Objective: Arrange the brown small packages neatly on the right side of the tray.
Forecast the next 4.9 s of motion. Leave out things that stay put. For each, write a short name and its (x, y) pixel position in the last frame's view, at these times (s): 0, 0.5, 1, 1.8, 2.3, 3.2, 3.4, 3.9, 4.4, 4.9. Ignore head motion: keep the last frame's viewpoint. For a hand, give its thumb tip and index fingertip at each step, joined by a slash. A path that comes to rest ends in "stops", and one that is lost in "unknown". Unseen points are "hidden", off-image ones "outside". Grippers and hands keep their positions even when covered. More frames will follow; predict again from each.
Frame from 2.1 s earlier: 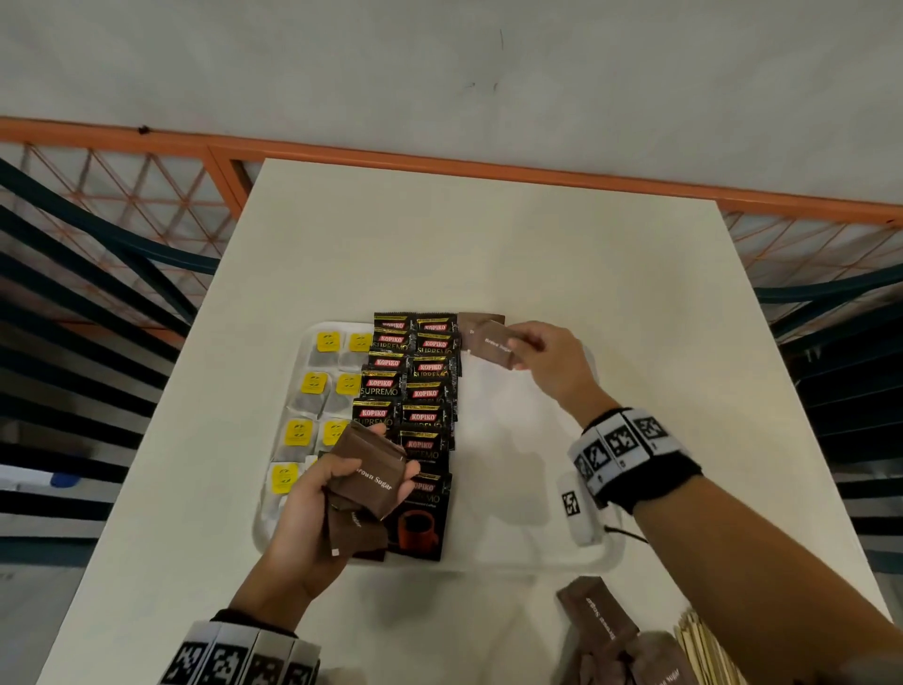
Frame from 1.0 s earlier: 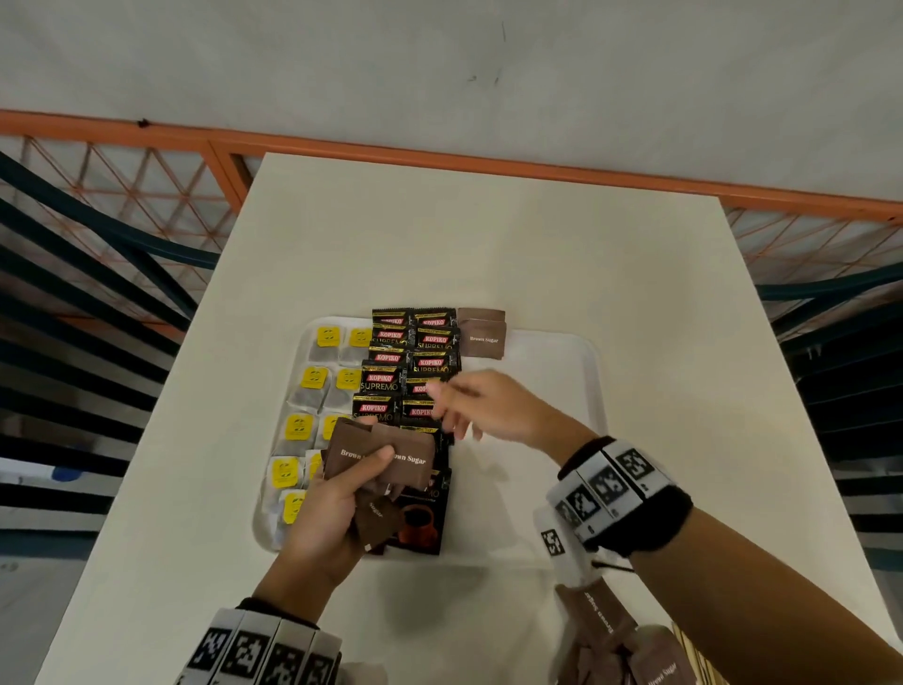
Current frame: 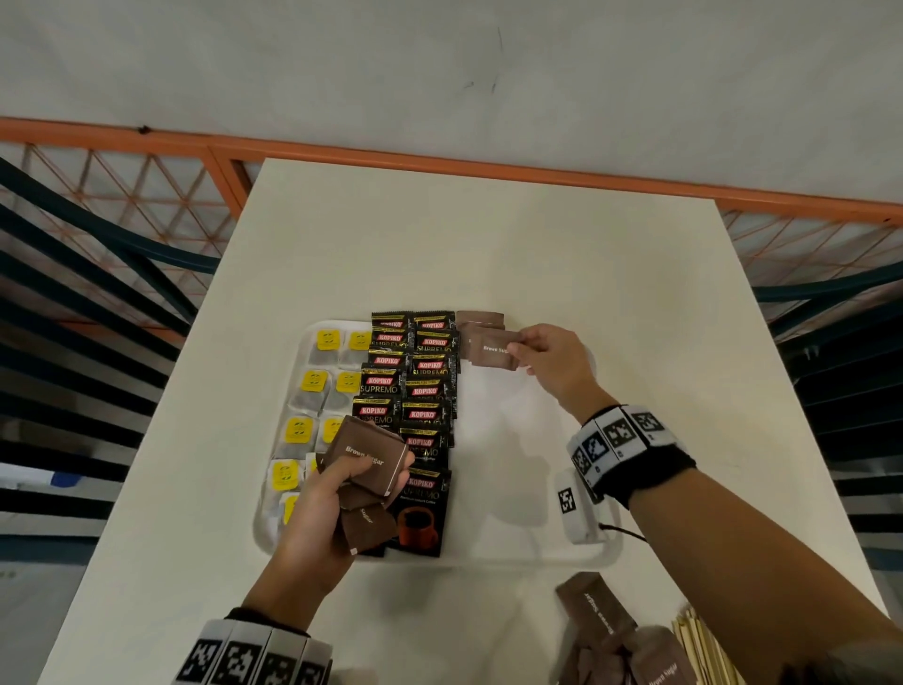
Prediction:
brown sugar packet: (368, 455) (375, 459) (389, 453) (411, 432) (489, 363) (480, 365) (480, 365) (480, 365) (480, 365) hidden
brown sugar packet: hidden hidden hidden hidden (388, 473) (393, 471) (400, 466) (417, 447) (487, 386) (479, 380)
small stack of brown sugar packets: (364, 482) (369, 485) (376, 482) (382, 497) (380, 498) (376, 495) (374, 494) (371, 509) stops
left hand: (374, 459)/(393, 436) (380, 461)/(386, 423) (393, 455)/(396, 439) (398, 452)/(416, 445) (381, 462)/(398, 433) (390, 467)/(392, 441) (392, 460)/(394, 437) (385, 481)/(391, 455) stops
right hand: (512, 344)/(513, 338) (497, 346)/(504, 340) (468, 355)/(476, 357) (430, 434)/(426, 428) (505, 364)/(504, 365) (475, 384)/(480, 390) (426, 464)/(420, 475) (441, 458)/(433, 450) (505, 386)/(503, 388) (497, 377)/(504, 379)

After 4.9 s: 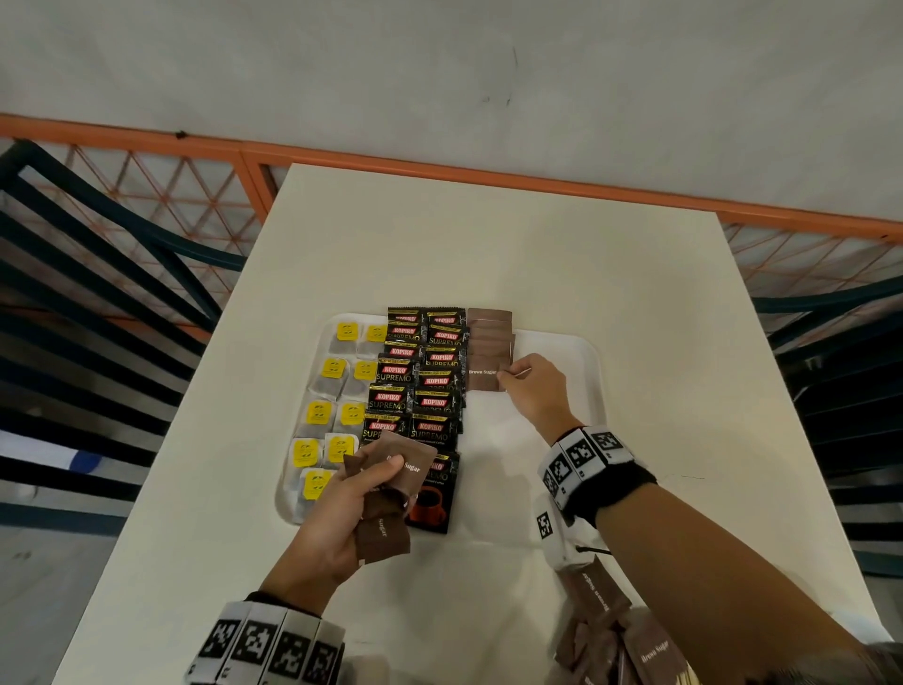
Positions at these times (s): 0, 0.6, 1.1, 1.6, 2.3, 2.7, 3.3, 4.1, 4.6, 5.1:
brown sugar packet: hidden hidden (386, 523) (462, 438) (489, 384) (486, 384) (486, 384) hidden hidden hidden
brown sugar packet: hidden hidden (371, 446) (364, 451) (376, 454) (396, 452) (423, 440) (489, 399) stops
brown sugar packet: hidden hidden hidden hidden hidden hidden hidden hidden (412, 470) (468, 436)
small stack of brown sugar packets: (389, 489) (384, 481) (362, 471) (356, 464) (367, 468) (380, 468) (389, 487) (388, 475) (395, 471) hidden
left hand: (405, 458)/(405, 439) (393, 446)/(395, 435) (371, 442)/(382, 433) (360, 446)/(361, 421) (371, 459)/(377, 436) (389, 456)/(388, 435) (395, 480)/(405, 452) (397, 474)/(400, 440) (407, 468)/(407, 441) (382, 475)/(398, 455)
right hand: (504, 371)/(511, 372) (465, 387)/(467, 414) (387, 509)/(396, 510) (476, 441)/(469, 429) (500, 384)/(510, 380) (481, 385)/(490, 382) (434, 453)/(434, 451) (503, 402)/(512, 399) (455, 421)/(452, 435) (479, 448)/(474, 443)

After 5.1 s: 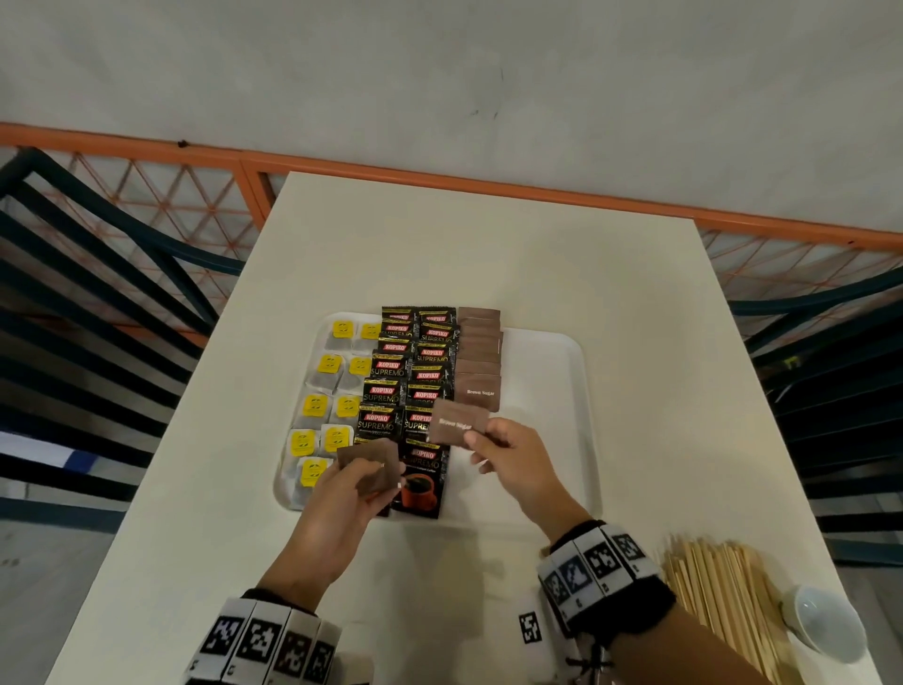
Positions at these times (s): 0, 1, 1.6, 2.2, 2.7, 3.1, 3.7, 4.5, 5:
brown sugar packet: (459, 424) (476, 400) hidden hidden hidden hidden hidden hidden hidden
brown sugar packet: (370, 463) (408, 460) (477, 421) stops
pile of brown sugar packets: (594, 648) (594, 648) (594, 648) (594, 648) (589, 647) (559, 651) (525, 662) (487, 616) (501, 600)
left hand: (377, 461)/(392, 443) (394, 464)/(409, 447) (360, 519)/(383, 510) (445, 563)/(459, 552) outside/(609, 580) outside/(582, 589) outside/(509, 624) (456, 643)/(466, 566) (447, 629)/(453, 590)
right hand: (469, 437)/(464, 432) (448, 419)/(448, 429) (485, 427)/(493, 435) (520, 432)/(527, 434) outside/(619, 612) outside/(580, 656) (593, 594)/(591, 559) outside/(503, 643) (542, 655)/(545, 615)

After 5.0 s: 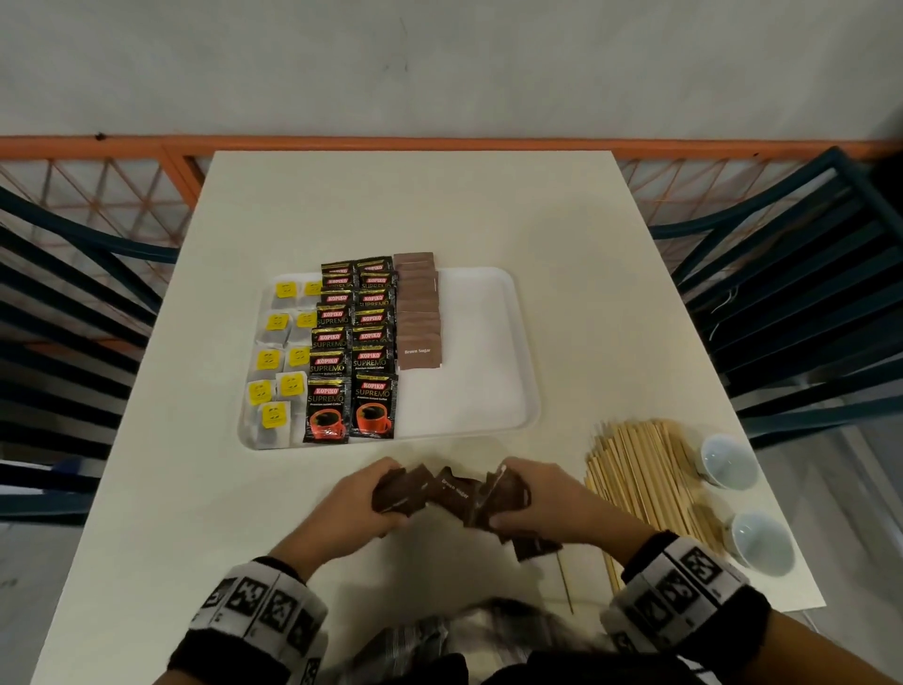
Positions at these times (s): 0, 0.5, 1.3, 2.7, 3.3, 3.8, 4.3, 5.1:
pile of brown sugar packets: (459, 497) (401, 483) (391, 449) (340, 447) (324, 446) (330, 440) (310, 427) (302, 435)
brown sugar packet: hidden hidden hidden (368, 411) (415, 355) (412, 355) (393, 351) (393, 351)
brown sugar packet: hidden hidden hidden (324, 485) (315, 466) (323, 458) (319, 451) (422, 364)
left hand: (407, 519)/(409, 487) (382, 489)/(383, 445) (392, 425)/(394, 391) (345, 473)/(348, 395) (329, 461)/(332, 398) (337, 455)/(336, 392) (318, 433)/(315, 385) (312, 431)/(302, 399)
right hand: (487, 521)/(490, 493) (443, 514)/(448, 470) (394, 420)/(397, 398) (396, 409)/(383, 410) (426, 348)/(429, 345) (420, 344)/(432, 336) (343, 454)/(357, 423) (448, 376)/(442, 374)

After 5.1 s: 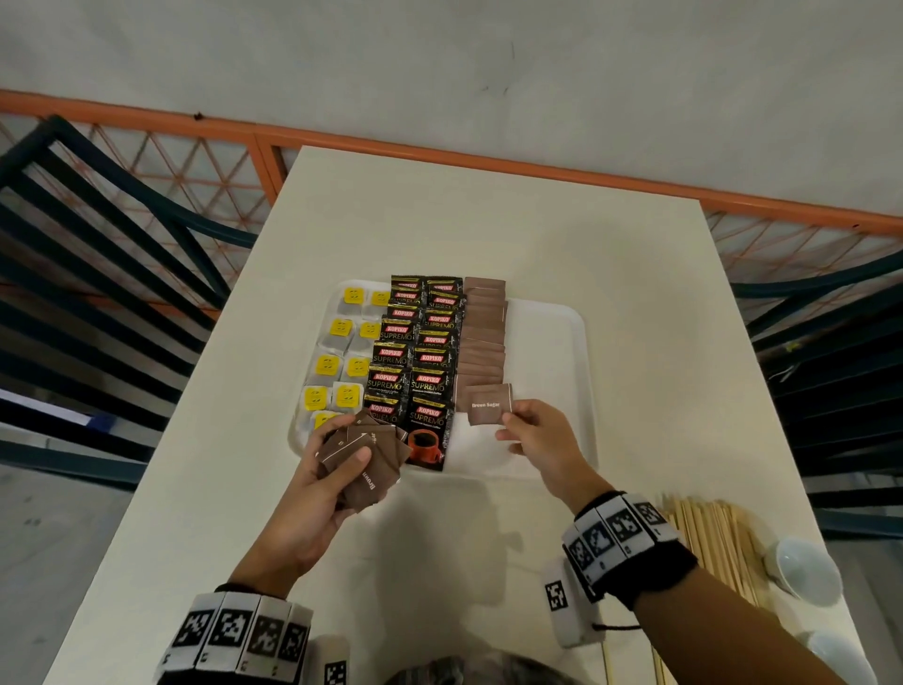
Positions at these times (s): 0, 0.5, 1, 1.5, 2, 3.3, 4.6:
brown sugar packet: hidden hidden hidden (395, 469) (428, 495) (475, 417) hidden
brown sugar packet: hidden hidden hidden hidden (387, 455) (378, 455) (459, 427)
left hand: (368, 454)/(364, 419) (386, 469)/(376, 415) (391, 463)/(379, 416) (371, 436)/(376, 417) (390, 456)/(372, 427) (369, 463)/(363, 433) (382, 469)/(365, 437)
right hand: (507, 416)/(501, 412) (495, 410)/(501, 421) (445, 415)/(454, 430) (403, 479)/(420, 474) (434, 492)/(409, 469) (486, 415)/(503, 415) (479, 418)/(466, 417)

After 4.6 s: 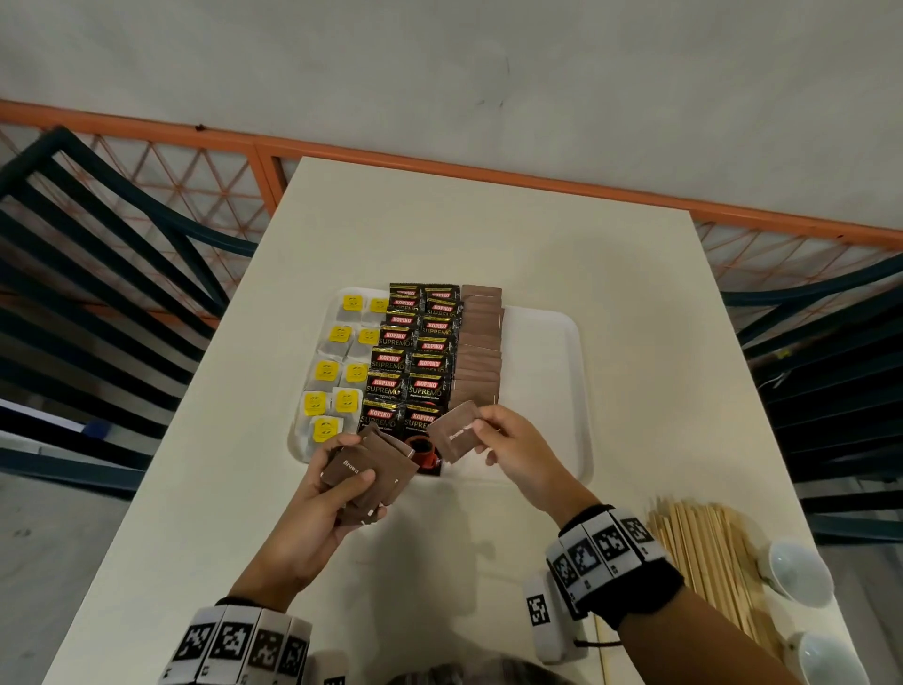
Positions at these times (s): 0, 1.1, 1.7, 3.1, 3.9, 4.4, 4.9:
pile of brown sugar packets: (367, 475) (376, 478) (366, 476) (367, 491) (372, 489) (384, 493) (383, 484)
brown sugar packet: hidden hidden (440, 449) (466, 464) hidden hidden hidden
brown sugar packet: hidden hidden (386, 449) (440, 433) (462, 454) hidden hidden
brown sugar packet: hidden hidden hidden hidden hidden (401, 472) (471, 456)
left hand: (381, 471)/(364, 440) (384, 481)/(380, 446) (375, 484)/(368, 450) (381, 493)/(379, 457) (386, 492)/(384, 451) (393, 486)/(397, 443) (396, 489)/(392, 435)
right hand: (477, 422)/(464, 421) (398, 474)/(416, 475) (458, 444)/(449, 436) (451, 438)/(448, 424) (458, 456)/(453, 429) (416, 481)/(420, 472) (482, 460)/(486, 453)

